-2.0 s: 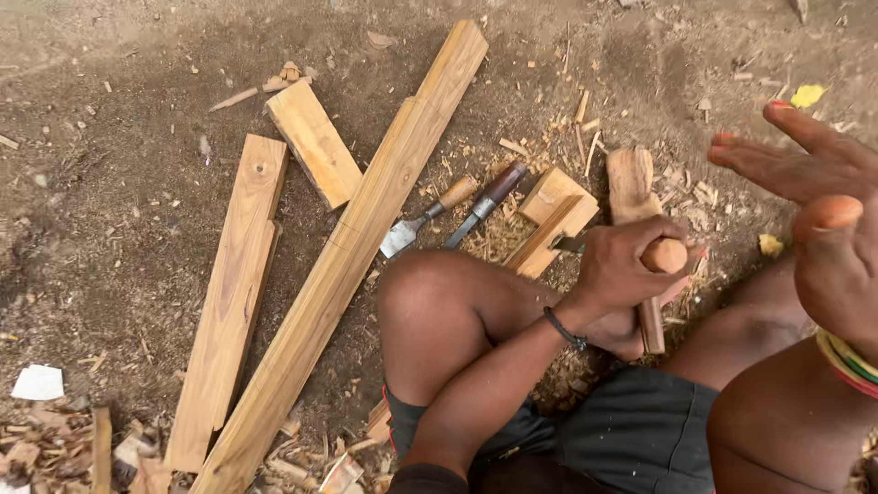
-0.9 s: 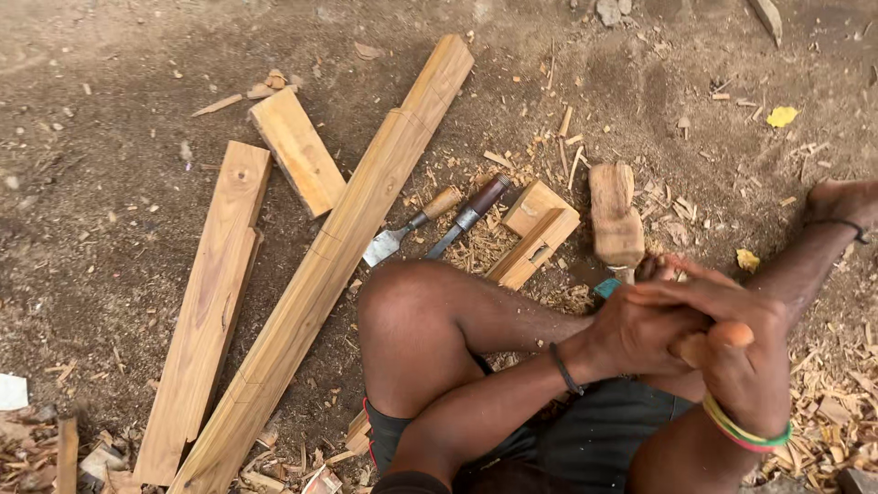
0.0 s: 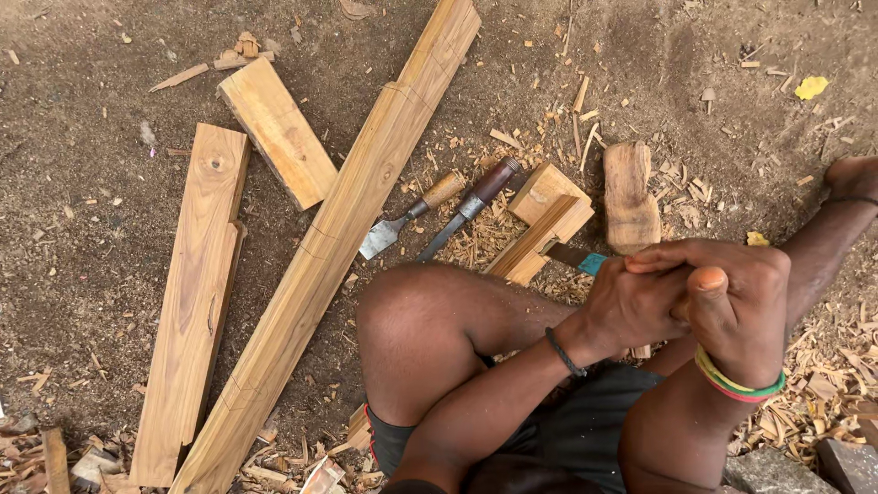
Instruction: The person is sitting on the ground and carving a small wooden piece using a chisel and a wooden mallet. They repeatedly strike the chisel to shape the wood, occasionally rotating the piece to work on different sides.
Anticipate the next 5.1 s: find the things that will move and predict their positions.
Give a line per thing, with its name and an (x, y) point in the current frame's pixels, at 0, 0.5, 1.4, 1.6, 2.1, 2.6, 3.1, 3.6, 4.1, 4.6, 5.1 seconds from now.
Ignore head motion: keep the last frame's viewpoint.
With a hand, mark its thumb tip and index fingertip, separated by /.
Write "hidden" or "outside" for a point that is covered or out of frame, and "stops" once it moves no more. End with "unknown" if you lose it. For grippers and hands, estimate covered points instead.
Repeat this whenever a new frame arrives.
wooden-handled chisel with blue tape: (615, 274) (624, 273) (568, 256) (572, 255) (697, 285) (721, 404) (703, 310) (736, 332) (801, 370) outside (858, 405)
left hand: (705, 307)/(694, 282) (696, 292)/(679, 268) (647, 276)/(629, 251) (637, 268)/(623, 260) (784, 377)/(797, 369) (796, 490)/(765, 443) (319, 392)/(267, 381) (366, 393)/(340, 374) (352, 379)/(332, 358) (347, 390)/(333, 367) (285, 395)/(269, 376)
right hand: (697, 272)/(649, 250) (669, 260)/(655, 215) (585, 257)/(589, 243) (605, 269)/(602, 251) outside/(798, 405) (641, 359)/(655, 328) (638, 328)/(627, 319) (674, 348)/(665, 343) (739, 368)/(725, 367) (824, 423)/(796, 419) (821, 404)/(768, 371)

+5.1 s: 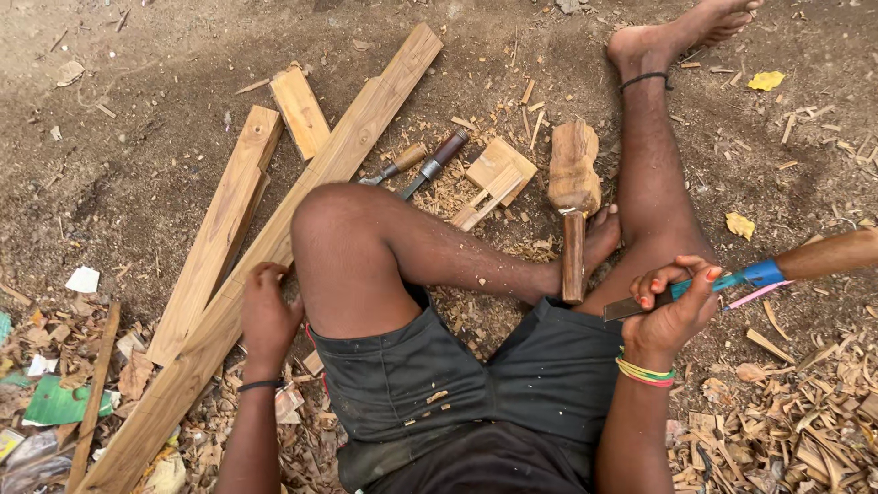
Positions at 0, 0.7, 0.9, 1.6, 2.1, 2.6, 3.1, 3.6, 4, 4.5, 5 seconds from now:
wooden-handled chisel with blue tape: (761, 273) (578, 195) (555, 186) (578, 236) (580, 230) (582, 241) (586, 240) (585, 245) (586, 235) (581, 219) (562, 218)
left hand: (290, 288)/(282, 269) (515, 181)/(507, 124) (550, 185)/(547, 147) (561, 236)/(574, 212) (569, 248)/(577, 219) (569, 256)/(591, 230) (568, 261)/(592, 232) (567, 260)/(591, 228) (572, 254)/(595, 220) (578, 242)/(599, 207) (573, 242)/(580, 218)
right hand: (721, 273)/(682, 262) (556, 201)/(556, 199) (545, 211)/(551, 196) (545, 248)/(563, 227) (526, 234)/(542, 211) (533, 241)/(549, 221) (531, 245)/(547, 227) (535, 246)/(550, 229) (529, 241)/(545, 227) (537, 229)/(547, 219) unknown

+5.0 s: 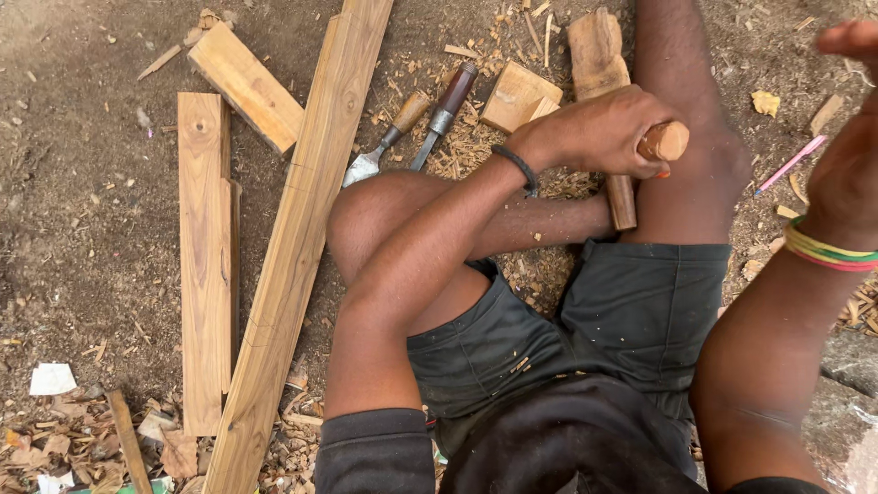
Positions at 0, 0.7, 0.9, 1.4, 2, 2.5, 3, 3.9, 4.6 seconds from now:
wooden-handled chisel with blue tape: (642, 141) (647, 145) (648, 149) (648, 134) (649, 124) (651, 132) (650, 129) (645, 110) hidden
left hand: (665, 174)/(666, 137) (666, 180)/(674, 150) (663, 182)/(673, 152) (664, 167)/(666, 140) (670, 159)/(681, 113) (671, 168)/(682, 134) (665, 165)/(675, 128) (683, 130)/(688, 74) (668, 143)/(670, 109)

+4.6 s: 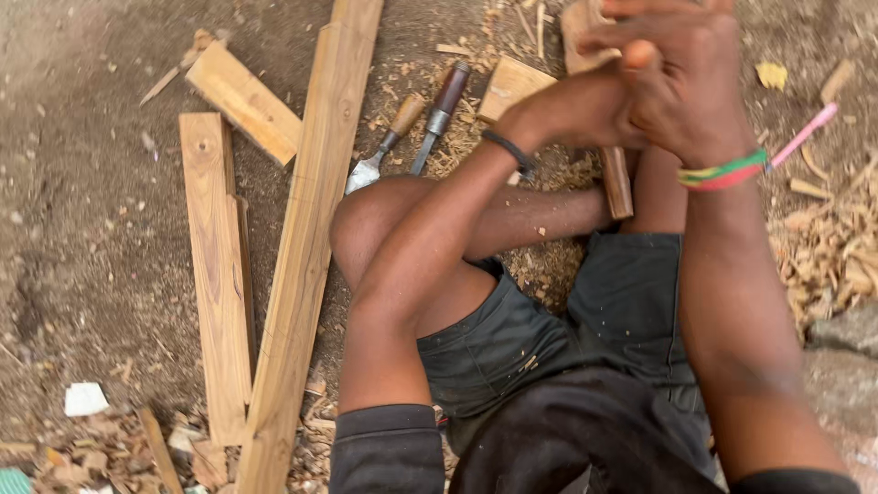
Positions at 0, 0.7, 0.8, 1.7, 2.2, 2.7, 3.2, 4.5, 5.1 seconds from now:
wooden-handled chisel with blue tape: hidden hidden hidden (570, 72) (594, 97) (601, 88) (599, 92) (623, 88) (628, 93)
small slotted wooden piece: (532, 135) (532, 135) (532, 135) (542, 142) (513, 156) stops
left hand: (657, 147)/(656, 114) (614, 159)/(622, 127) (623, 160)/(629, 120) (615, 81)/(599, 73) (636, 128)/(603, 109) (652, 122)/(633, 83) (646, 124)/(630, 88) (668, 123)/(642, 92) (658, 126)/(654, 80)
right hand: (644, 67)/(600, 41) (563, 57)/(551, 63) (622, 49)/(580, 51) (756, 74)/(665, 51) (709, 104)/(645, 105) (668, 113)/(631, 115) (631, 127)/(616, 128) (618, 120)/(607, 123) (642, 115)/(643, 117)

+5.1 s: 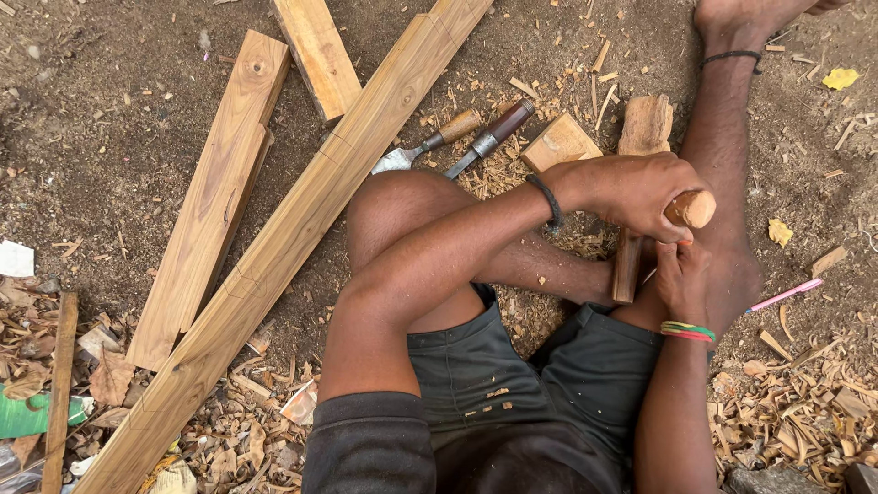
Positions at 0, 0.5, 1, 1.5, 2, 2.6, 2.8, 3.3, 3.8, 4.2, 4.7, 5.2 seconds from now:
wooden-handled chisel with blue tape: (669, 209) (661, 224) (634, 216) (618, 204) (602, 192) (622, 181) (617, 171) (576, 163) (618, 182) (566, 139) (549, 147) (608, 204)
left hand: (684, 248)/(695, 208) (668, 262)/(673, 235) (640, 247)/(645, 221) (579, 242)/(592, 213) (642, 222)/(617, 196) (660, 201)/(638, 179) (654, 197)/(632, 183) (613, 180)/(593, 174) (653, 208)/(637, 194) (589, 147)/(560, 145) (575, 140)/(550, 142) (642, 227)/(626, 211)
right hand: (663, 233)/(662, 235) (742, 184)/(702, 158) (786, 188)/(715, 152) (609, 158)/(596, 165) (735, 185)/(642, 171) (715, 215)/(665, 200) (706, 213)/(662, 200) (676, 201)/(644, 199) (646, 208)/(632, 205) (657, 208)/(646, 201) (629, 221)/(627, 212) (660, 210)/(664, 201)

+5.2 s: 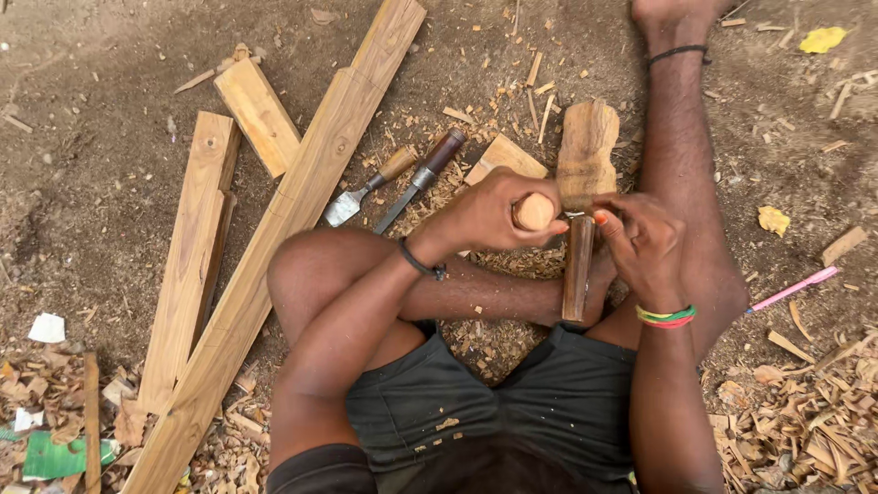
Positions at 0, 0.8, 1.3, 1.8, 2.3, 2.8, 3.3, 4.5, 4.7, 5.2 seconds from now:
wooden-handled chisel with blue tape: (524, 214) (510, 222) (517, 218) (524, 214) (518, 206) (505, 208) (488, 211) (498, 182) (517, 174) hidden
left hand: (562, 234)/(547, 218) (527, 244)/(534, 206) (516, 229)/(518, 204) (563, 236)/(544, 219) (550, 232)/(535, 219) (531, 230)/(536, 204) (530, 236)/(513, 218) (543, 209)/(526, 190) (555, 203)/(541, 180) (545, 211)/(553, 175)
right hand: (594, 209)/(601, 198) (421, 194)/(451, 171) (443, 165)/(441, 151) (662, 164)/(601, 152) (770, 214)/(617, 120) (428, 170)/(450, 166) (642, 196)/(602, 158) (588, 252)/(596, 227) (569, 258)/(585, 233) (363, 236)/(383, 182)

